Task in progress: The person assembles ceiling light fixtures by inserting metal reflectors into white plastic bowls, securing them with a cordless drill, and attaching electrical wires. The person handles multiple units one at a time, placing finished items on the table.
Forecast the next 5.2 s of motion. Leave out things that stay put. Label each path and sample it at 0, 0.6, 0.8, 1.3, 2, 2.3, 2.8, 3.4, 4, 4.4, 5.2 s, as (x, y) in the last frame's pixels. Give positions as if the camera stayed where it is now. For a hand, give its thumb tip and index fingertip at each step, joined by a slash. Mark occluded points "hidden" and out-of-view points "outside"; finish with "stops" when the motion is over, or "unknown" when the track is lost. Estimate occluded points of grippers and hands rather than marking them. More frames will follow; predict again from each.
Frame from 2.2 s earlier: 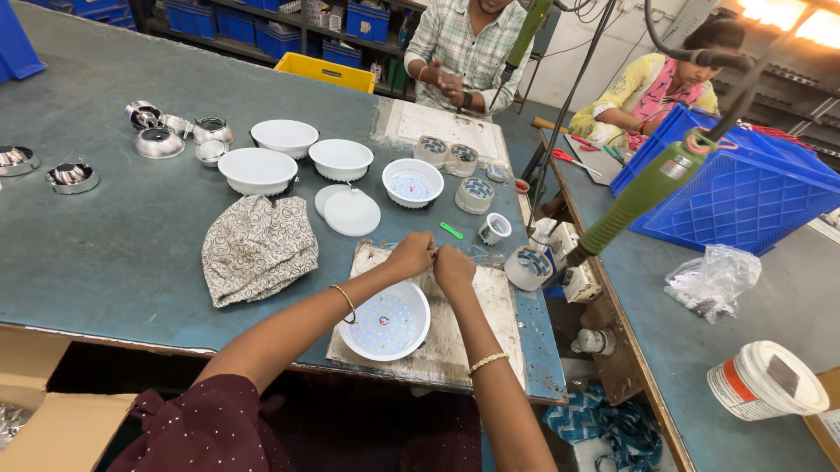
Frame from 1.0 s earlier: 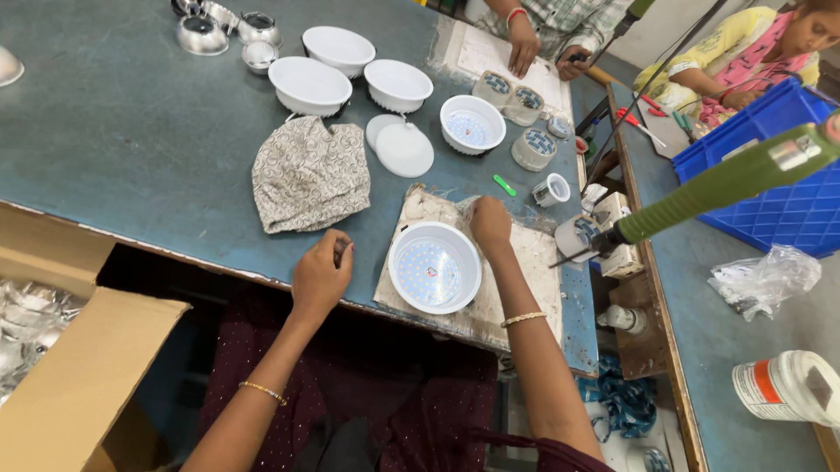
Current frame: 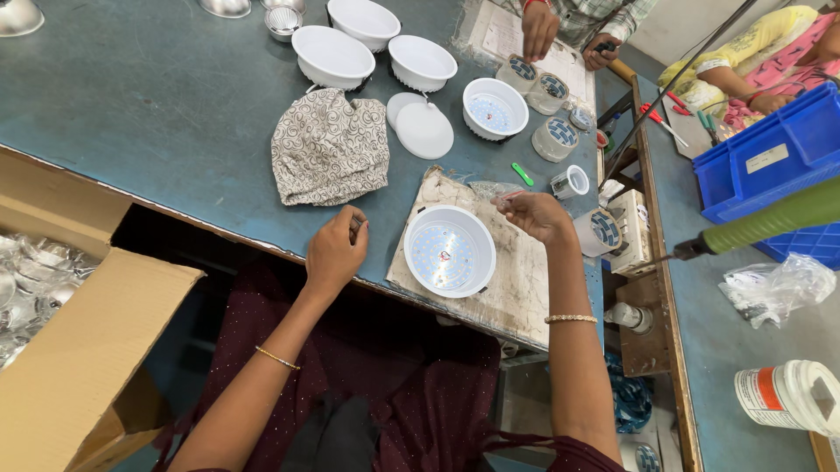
small clear plastic bag: (488, 191) (488, 191) (488, 191) (488, 191) (497, 200) (497, 178) (472, 186) (475, 191) (469, 197) (556, 132) (565, 127)
left hand: (365, 225)/(360, 224) (364, 225)/(360, 223) (364, 225)/(359, 223) (363, 227)/(358, 223) (363, 226)/(359, 224) (364, 227)/(360, 224) (461, 179)/(456, 150) (463, 174)/(460, 169) (467, 186)/(465, 179) (367, 228)/(367, 225) (370, 243)/(368, 239)
right hand: (510, 199)/(504, 201) (529, 198)/(528, 195) (537, 217)/(537, 214) (536, 223)/(528, 220) (516, 209)/(516, 191) (523, 171)/(523, 165) (499, 181)/(496, 166) (494, 193)/(498, 189) (479, 195)/(481, 187) (585, 114)/(581, 114) (495, 196)/(487, 186)

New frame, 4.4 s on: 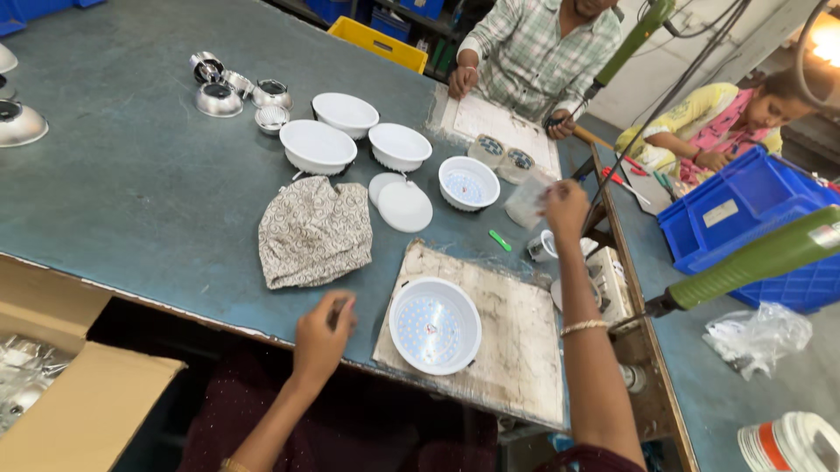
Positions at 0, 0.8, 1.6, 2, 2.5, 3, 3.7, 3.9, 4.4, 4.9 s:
round white diffuser disc: (404, 206) (404, 206) (404, 206) (404, 206) (404, 206) (402, 208) (400, 230) (400, 232) (535, 343) (467, 418)
patterned cloth: (314, 233) (314, 233) (318, 265) (296, 268) (293, 246) (315, 243) (317, 248) (316, 247) (299, 246) (299, 246)
left hand: (352, 304)/(353, 300) (356, 319)/(354, 315) (325, 279)/(326, 251) (213, 239)/(270, 222) (199, 282)/(247, 251) (303, 273)/(291, 234) (295, 278)/(286, 240) (295, 278)/(283, 237) (279, 297)/(264, 273) (440, 427)/(452, 394)
right hand: (551, 185)/(548, 184) (476, 264)/(468, 254) (332, 287)/(353, 263) (268, 281)/(288, 269) (270, 229)/(288, 226) (383, 193)/(416, 181) (379, 226)/(406, 193) (402, 217)/(414, 211) (562, 362)/(577, 359) (492, 442)/(490, 422)

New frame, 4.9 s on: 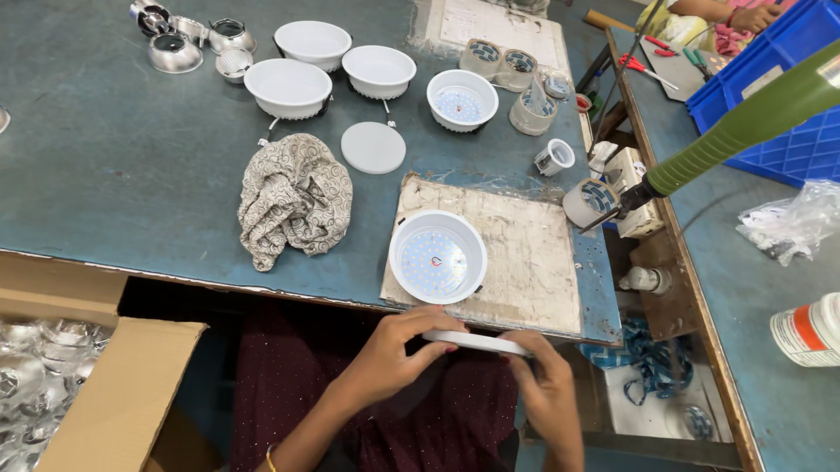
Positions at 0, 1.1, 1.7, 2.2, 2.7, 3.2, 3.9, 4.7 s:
white plastic light housing with LED board: (437, 257) (481, 277) (476, 286) (464, 262) (449, 261) (412, 250) (380, 256) (381, 273)
round white diffuser disc: (476, 342) (475, 330) (462, 317) (461, 281) (451, 283) (429, 275) (399, 262) hidden
left hand: (451, 353)/(459, 322) (451, 267)/(458, 262) (441, 291)/(461, 285) (468, 298)/(474, 241) (451, 271)/(455, 237) (407, 250)/(403, 230) (348, 233)/(340, 216) (359, 269)/(379, 233)
right hand: (509, 359)/(506, 342) (518, 356)/(511, 345) (483, 331)/(476, 316) (475, 295)/(482, 274) (454, 274)/(473, 260) (431, 264)/(440, 249) (432, 288)/(448, 258) (420, 305)/(436, 274)

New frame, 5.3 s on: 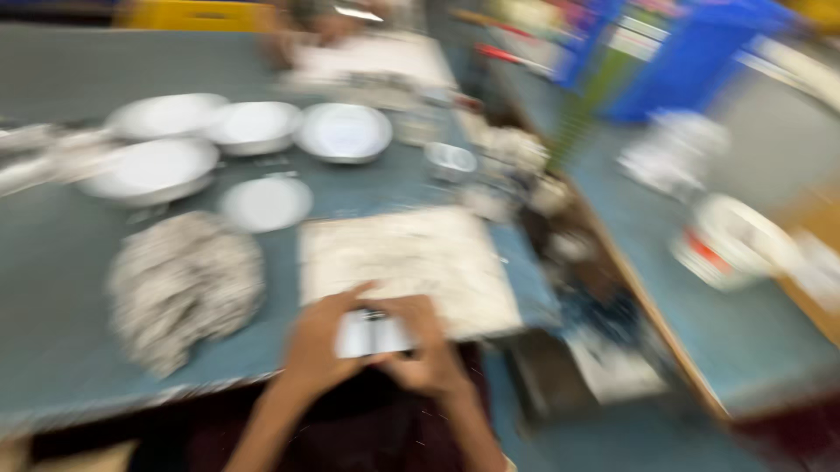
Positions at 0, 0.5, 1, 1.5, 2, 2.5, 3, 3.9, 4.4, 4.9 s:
white plastic light housing with LED board: (373, 333) (375, 306) (378, 281) (383, 319) (366, 324) (369, 325) (374, 328) (375, 329) (376, 333) (378, 337)
left hand: (381, 357)/(364, 289) (380, 299)/(386, 246) (374, 303)/(376, 250) (370, 332)/(379, 289) (363, 327)/(367, 282) (358, 335)/(368, 282) (358, 344)/(368, 288) (362, 338)/(352, 300) (354, 344)/(373, 304) (357, 343)/(378, 310)

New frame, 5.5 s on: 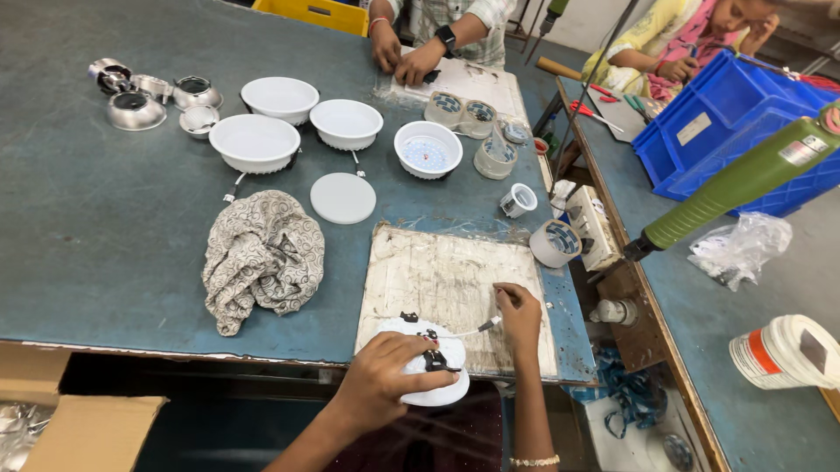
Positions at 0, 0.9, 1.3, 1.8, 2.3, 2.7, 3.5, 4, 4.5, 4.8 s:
white plastic light housing with LED board: (430, 362) (432, 361) (437, 359) (438, 351) (438, 350) (439, 351) (446, 350) stops
green electric screwdriver: (735, 184) (735, 184) (735, 184) (735, 184) (735, 184) (735, 184) (735, 184) (735, 185) (718, 295) (691, 374)
left hand: (416, 382)/(451, 373) (427, 377)/(463, 376) (425, 365)/(457, 352) (425, 355)/(455, 331) (426, 357)/(459, 334) (430, 359)/(462, 336) (432, 356)/(464, 333) (419, 353)/(461, 330) stops
right hand: (499, 292)/(496, 286) (478, 270)/(482, 269) (505, 286)/(503, 281) (461, 362)/(457, 356) (452, 355)/(451, 350) (452, 357)/(452, 354) (473, 343)/(476, 342) (785, 188)/(713, 163) (796, 330)/(645, 300) outside/(657, 346)

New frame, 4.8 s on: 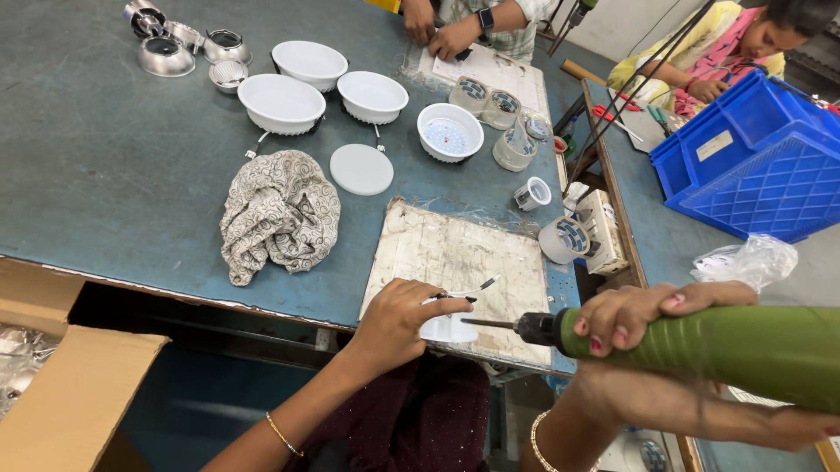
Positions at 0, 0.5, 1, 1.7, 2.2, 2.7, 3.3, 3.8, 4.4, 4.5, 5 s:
white plastic light housing with LED board: (449, 323) (448, 320) (449, 320) (446, 311) (438, 301) (410, 285) (420, 296) (399, 313) (397, 315) (398, 315) (410, 311)
green electric screwdriver: (702, 346) (660, 316) (634, 306) (618, 281) (686, 299) (737, 222) (748, 191) stops
left hand: (424, 325)/(466, 302) (423, 323)/(465, 300) (425, 325)/(470, 298) (428, 318)/(464, 290) (426, 306)/(448, 283) (398, 267)/(388, 233) (394, 293)/(348, 248) (383, 316)/(417, 249) (391, 321)/(389, 277) (388, 320)/(394, 281) (387, 315)/(419, 286)
right hand: (827, 446)/(660, 338) (774, 425)/(639, 314) (788, 424)/(633, 308) (725, 396)/(612, 299) (782, 353)/(646, 268) (699, 235)/(698, 218) (449, 313)/(462, 282) (413, 327)/(412, 281) (403, 327)/(410, 299) (414, 302)/(414, 301) (431, 271)/(422, 292)

